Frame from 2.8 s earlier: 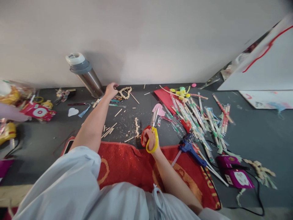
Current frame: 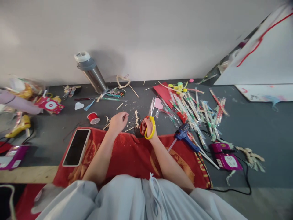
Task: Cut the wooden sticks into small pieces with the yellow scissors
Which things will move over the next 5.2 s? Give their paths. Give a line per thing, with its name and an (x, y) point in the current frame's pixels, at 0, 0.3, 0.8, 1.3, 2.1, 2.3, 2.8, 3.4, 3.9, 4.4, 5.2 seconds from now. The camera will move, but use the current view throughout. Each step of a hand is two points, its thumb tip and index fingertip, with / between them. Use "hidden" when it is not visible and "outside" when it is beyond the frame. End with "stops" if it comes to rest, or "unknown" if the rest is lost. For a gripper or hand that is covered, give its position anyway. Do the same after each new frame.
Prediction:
yellow and red scissors: (150, 119) (153, 117) (156, 117) (155, 116) (154, 117) (155, 118) (162, 121) (151, 127) (149, 127) (145, 131) (143, 131)
thin wooden stick: (130, 130) (130, 130) (130, 130) (130, 130) hidden hidden hidden (134, 129) (131, 125) (126, 118) (131, 125)
left hand: (127, 116)/(129, 116) (128, 120)/(129, 120) (130, 130)/(129, 131) (130, 130)/(128, 130) (132, 133)/(131, 133) (132, 133)/(131, 134) (131, 133)/(131, 134) (132, 129)/(133, 129) (130, 125)/(133, 124) (125, 120)/(122, 120) (133, 128)/(128, 127)
right hand: (144, 116)/(144, 124) (148, 115)/(146, 122) (152, 112)/(149, 121) (152, 112)/(149, 121) (149, 115)/(148, 123) (149, 115)/(148, 123) (155, 118)/(155, 127) (145, 128)/(146, 135) (142, 130)/(146, 136) (139, 135)/(148, 137) (138, 136)/(145, 136)

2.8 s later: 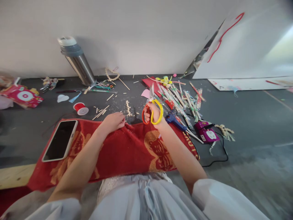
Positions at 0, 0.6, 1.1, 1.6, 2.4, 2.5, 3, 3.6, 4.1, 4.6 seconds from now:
yellow and red scissors: (152, 103) (143, 110) (141, 111) (137, 115) (135, 117) stops
thin wooden stick: hidden (126, 115) (122, 112) (118, 104) (123, 109) (123, 109) (123, 109) (121, 109) (122, 112) (123, 112)
left hand: (123, 121)/(123, 123) (124, 114)/(125, 116) (122, 112)/(124, 112) (117, 105)/(113, 107) (125, 111)/(120, 111) (125, 111)/(120, 111) (125, 111)/(120, 111) (123, 110)/(123, 110) (125, 111)/(126, 114) (125, 111)/(126, 116)
right hand: (146, 101)/(146, 110) (137, 110)/(138, 119) (135, 114)/(138, 121) (131, 120)/(140, 121) (131, 121)/(137, 121) (131, 122)/(137, 121) (132, 121)/(137, 120) (131, 122)/(135, 117) stops

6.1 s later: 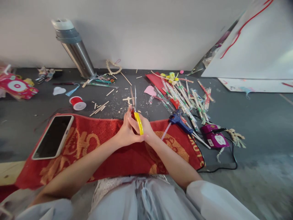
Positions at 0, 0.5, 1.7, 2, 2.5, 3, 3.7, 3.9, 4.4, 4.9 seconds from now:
thin wooden stick: (129, 99) (126, 99) (126, 98) (128, 98) (124, 105) (125, 106) (127, 109) (127, 108) (131, 100) (129, 102)
left hand: (147, 139)/(134, 106) (145, 136)/(134, 109) (142, 138)/(134, 108) (126, 110)/(120, 97) (124, 108)/(123, 106) (122, 109)/(123, 111) (123, 111)/(124, 117) (124, 111)/(123, 117) (134, 127)/(132, 104) (145, 146)/(135, 107)
right hand: (128, 118)/(127, 118) (127, 118)/(127, 119) (126, 117)/(130, 120) (133, 117)/(137, 117) (134, 121)/(139, 116) (133, 121)/(138, 117) (132, 123)/(137, 116) (133, 122)/(138, 117) (132, 118)/(137, 119) (130, 120)/(134, 122)

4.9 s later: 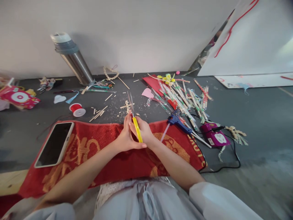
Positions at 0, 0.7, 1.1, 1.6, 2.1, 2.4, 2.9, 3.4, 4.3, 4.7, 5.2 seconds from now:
thin wooden stick: (127, 106) (127, 106) (126, 106) (126, 106) (127, 107) (127, 107) (126, 106) (124, 107) (121, 111) stops
left hand: (144, 149)/(133, 111) (144, 146)/(132, 112) (144, 146)/(133, 113) (144, 147)/(133, 112) (144, 148)/(133, 112) (144, 148)/(132, 112) (143, 147)/(132, 112) (144, 148)/(130, 113) (121, 113)/(121, 114) (118, 115)/(122, 118) (119, 115)/(121, 118)
right hand: (128, 124)/(132, 125) (127, 123)/(131, 125) (126, 123)/(132, 125) (126, 123)/(131, 124) (126, 124)/(130, 124) (126, 124)/(130, 124) (125, 124)/(129, 124) (124, 124)/(129, 124) (130, 125)/(134, 118) stops

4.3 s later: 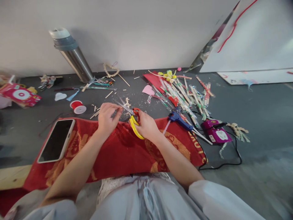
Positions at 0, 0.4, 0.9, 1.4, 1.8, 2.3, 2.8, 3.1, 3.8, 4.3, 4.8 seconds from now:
left hand: (121, 109)/(121, 111) (118, 112)/(122, 115) (119, 112)/(121, 115) (119, 112)/(121, 116) (119, 112)/(122, 116) (120, 111)/(121, 113) (118, 114)/(121, 118) stops

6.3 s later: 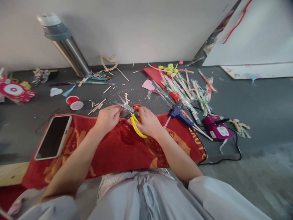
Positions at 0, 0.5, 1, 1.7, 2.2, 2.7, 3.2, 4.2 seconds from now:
yellow and red scissors: (133, 113) (132, 113) (133, 112) (140, 108) (139, 108) (137, 108) (133, 110) (137, 107)
thin wooden stick: (123, 106) (123, 105) (123, 103) (131, 96) (131, 96) (129, 97) (125, 99) (130, 94)
left hand: (119, 110)/(121, 116) (118, 110)/(120, 114) (122, 107)/(123, 112) (132, 115)/(135, 108) (133, 117)/(135, 107) (147, 142)/(136, 107) (146, 142)/(133, 106) (129, 118)/(120, 96)
right hand: (127, 119)/(135, 110) (127, 119)/(133, 112) (128, 118)/(135, 111) (132, 110)/(138, 116) (131, 110)/(136, 114) (131, 112)/(131, 117) (126, 114)/(128, 118) (130, 110)/(137, 113)

